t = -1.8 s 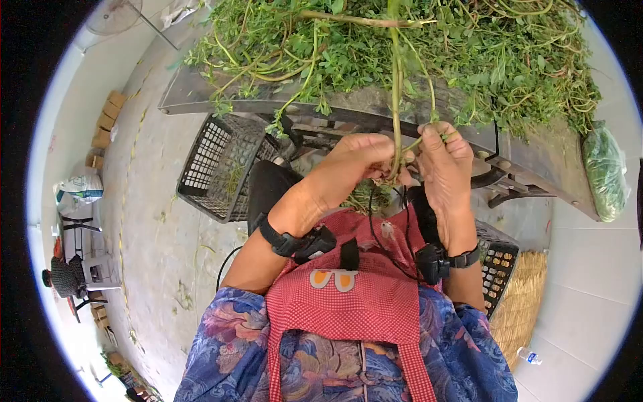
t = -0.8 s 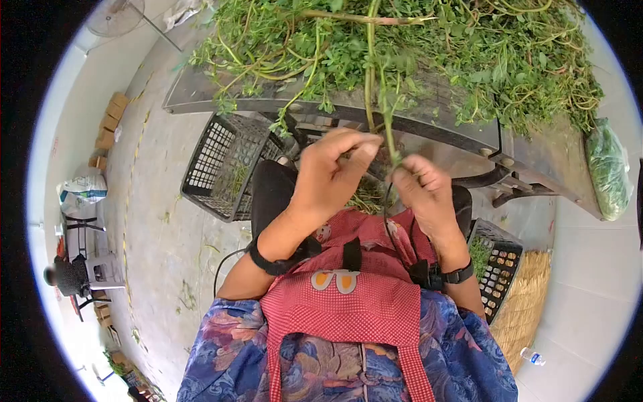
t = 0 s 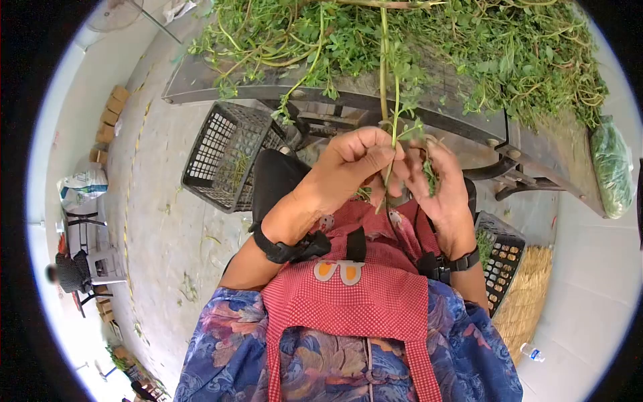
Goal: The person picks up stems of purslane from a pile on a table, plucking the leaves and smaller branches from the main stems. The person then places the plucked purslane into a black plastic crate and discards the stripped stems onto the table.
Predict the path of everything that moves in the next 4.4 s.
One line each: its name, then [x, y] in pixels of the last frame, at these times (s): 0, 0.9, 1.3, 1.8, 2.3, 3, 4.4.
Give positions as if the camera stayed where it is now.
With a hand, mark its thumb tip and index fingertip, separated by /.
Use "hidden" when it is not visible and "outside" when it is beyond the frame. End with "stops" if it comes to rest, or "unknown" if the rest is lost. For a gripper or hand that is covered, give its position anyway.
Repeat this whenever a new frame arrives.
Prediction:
long branching purslane stem: [383, 72] [383, 72] [383, 72] [383, 72] [383, 72] [383, 72] [443, 70]
short purslane branch: [395, 136] [410, 145] [412, 145] [421, 149] [418, 150] [417, 136] [365, 31]
handful of purslane sprigs: [430, 176] hidden hidden [483, 153] [489, 164] [484, 137] hidden
left hand: [390, 150]/[401, 159] [398, 161]/[395, 170] [398, 160]/[397, 172] [404, 161]/[404, 169] [395, 163]/[393, 171] [383, 151]/[381, 158] [416, 52]/[429, 67]
right hand: [431, 141]/[416, 143] [413, 137]/[414, 145] [407, 155]/[400, 160] [466, 145]/[451, 131] [491, 135]/[486, 133] [490, 117]/[483, 122] [435, 117]/[424, 126]

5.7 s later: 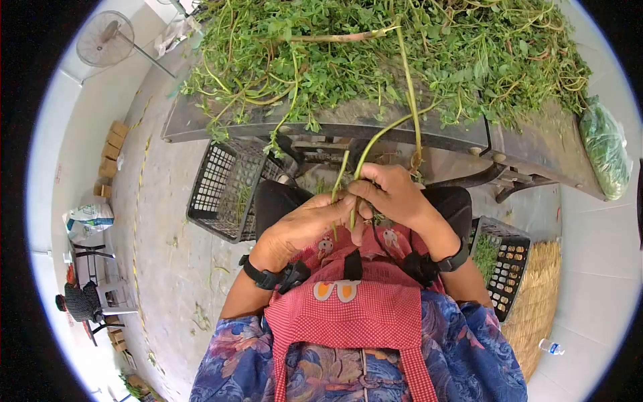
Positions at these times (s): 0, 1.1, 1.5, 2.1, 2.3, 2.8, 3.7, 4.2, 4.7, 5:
long branching purslane stem: [412, 95] [412, 95] [412, 95] [412, 95] [412, 95] [412, 95] [405, 86] [415, 90] [424, 103] [416, 104]
short purslane branch: [340, 179] [320, 184] [296, 162] [277, 159] [275, 174] hidden hidden hidden hidden hidden
curved purslane branch: [370, 146] [351, 184] [335, 173] [317, 175] [315, 186] hidden hidden hidden hidden hidden
handful of purslane sprigs: hidden [378, 199] [422, 169] [386, 193] [411, 174] [452, 146] [439, 165] [421, 157] [423, 203] [443, 179]
left hand: [355, 194]/[368, 215] [335, 199]/[342, 216] [310, 178]/[317, 199] [296, 171]/[304, 192] [294, 183]/[301, 203] [193, 178]/[183, 178] [396, 110]/[409, 110] [396, 124]/[408, 125] [402, 149]/[403, 156] [400, 151]/[407, 157]
right hand: [353, 185]/[353, 187] [362, 167]/[351, 176] [394, 165]/[391, 152] [367, 196]/[371, 187] [412, 144]/[410, 145] [462, 102]/[451, 107] [423, 150]/[417, 147] [397, 153]/[395, 155] [398, 195]/[403, 190] [448, 144]/[437, 148]

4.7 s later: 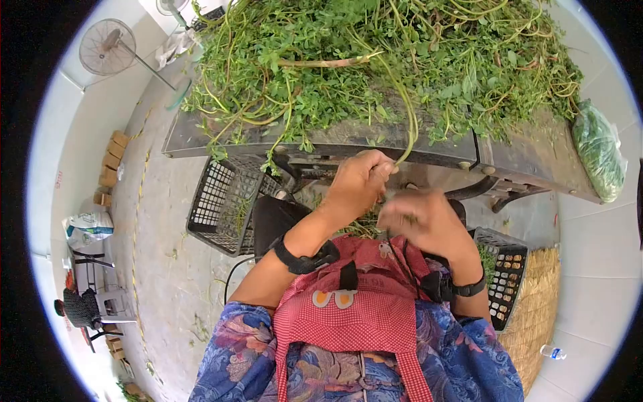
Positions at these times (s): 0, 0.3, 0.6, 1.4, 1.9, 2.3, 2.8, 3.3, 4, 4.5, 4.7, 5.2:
long branching purslane stem: [412, 121] [405, 122] [409, 130] [383, 136] [375, 138] [362, 145] [376, 164] [374, 166] [361, 161] [357, 157] [351, 138] [373, 108]
handful of purslane sprigs: [410, 218] [430, 195] [409, 199] [417, 203] [407, 207] [400, 207] [404, 215] [394, 211] [407, 207] [441, 192] [417, 202] [421, 207]
left hand: [390, 167]/[392, 173] [389, 169]/[396, 174] [395, 180]/[401, 184] [380, 131]/[390, 139] [372, 137]/[386, 150] [365, 174]/[373, 178] [372, 203]/[377, 209] [369, 202]/[371, 212] [358, 203]/[357, 212] [351, 203]/[348, 216] [362, 176]/[347, 179] [384, 127]/[364, 134]
right hand: [385, 211]/[390, 207] [434, 161]/[424, 165] [412, 165]/[401, 164] [433, 169]/[417, 165] [416, 178]/[409, 176] [388, 197]/[386, 195] [405, 177]/[388, 169] [381, 196]/[383, 196] [388, 203]/[384, 196] [446, 157]/[439, 167] [420, 164]/[415, 179] [424, 173]/[417, 181]

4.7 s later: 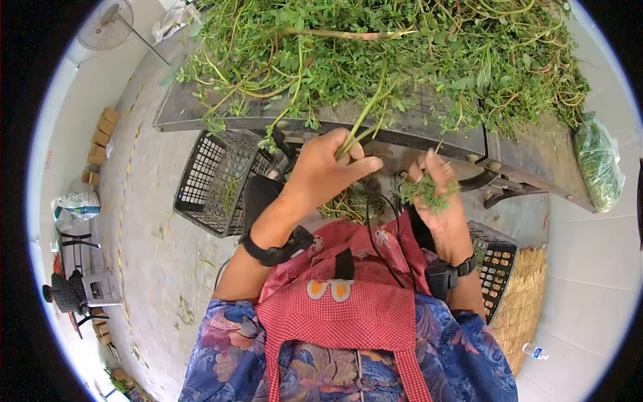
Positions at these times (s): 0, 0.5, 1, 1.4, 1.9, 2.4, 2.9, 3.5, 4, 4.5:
long branching purslane stem: [362, 119] [391, 89] [405, 69] [398, 85] [386, 119] [387, 130] [384, 129] [391, 141] [385, 130] [379, 134]
handful of purslane sprigs: [426, 191] [429, 197] [445, 174] [446, 153] [429, 162] [418, 182] [421, 180] [431, 184] hidden hidden
left hand: [373, 160]/[355, 161] [401, 110]/[377, 115] [431, 100]/[421, 110] [420, 105]/[421, 135] [412, 154]/[410, 165] [407, 162]/[405, 169] [412, 163]/[413, 169] [407, 171]/[409, 175] [407, 160]/[412, 164] [406, 168]/[411, 170]
right hand: [433, 153]/[425, 168] [435, 162]/[427, 170] [461, 136]/[451, 137] [456, 101]/[440, 101] [420, 144]/[419, 146] [432, 145]/[426, 145] [431, 150]/[429, 147] [447, 149]/[439, 145] [520, 216]/[527, 206] [456, 162]/[447, 154]

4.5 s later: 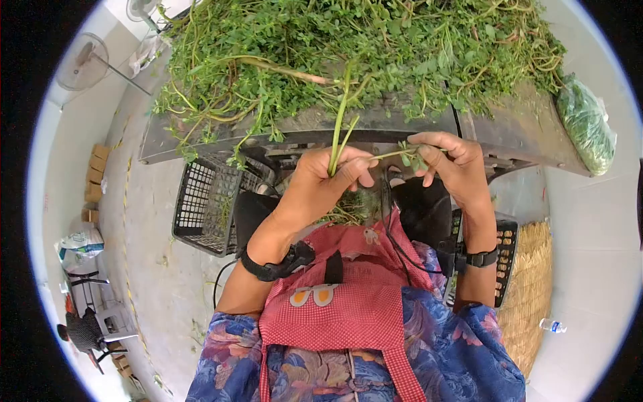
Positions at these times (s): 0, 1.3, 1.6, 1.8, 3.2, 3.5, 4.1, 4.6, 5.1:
long branching purslane stem: [338, 136] [358, 145] [356, 144] [340, 134] [349, 172] [345, 185] [351, 158] [347, 162] [354, 179]
left hand: [367, 165]/[376, 165] [384, 170]/[391, 176] [376, 170]/[380, 178] [357, 162]/[362, 170] [171, 180]/[182, 182] [202, 191]/[204, 188] [335, 182]/[349, 182] [338, 188]/[348, 190] [345, 208]/[351, 207]
right hand: [422, 149]/[412, 142] [398, 173]/[395, 153] [406, 176]/[413, 168] [508, 162]/[492, 181] [400, 133]/[385, 148] [380, 149]/[366, 160] [390, 159]/[371, 151] [379, 169]/[362, 160] [386, 174]/[366, 165]

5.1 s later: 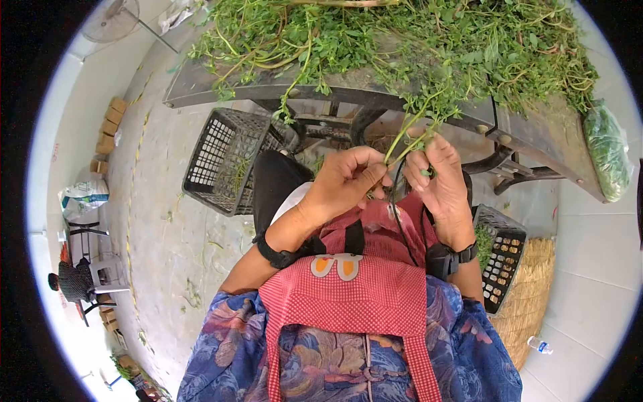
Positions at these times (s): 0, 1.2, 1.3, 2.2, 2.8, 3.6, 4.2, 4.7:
long branching purslane stem: [399, 141] [351, 112] [358, 117] [384, 114] [411, 127] [417, 99] [420, 92] [427, 103]
left hand: [385, 168]/[390, 169] [363, 132]/[365, 145] [371, 141]/[372, 153] [379, 135]/[392, 145] [395, 142]/[405, 155] [402, 111]/[396, 131] [400, 110]/[408, 128] [408, 113]/[416, 133]
right hand: [432, 140]/[412, 130] [492, 131]/[482, 148] [481, 135]/[468, 148] [514, 150]/[509, 151] [502, 176]/[503, 164] [419, 130]/[424, 129] [481, 86]/[463, 81] [445, 95]/[440, 85]

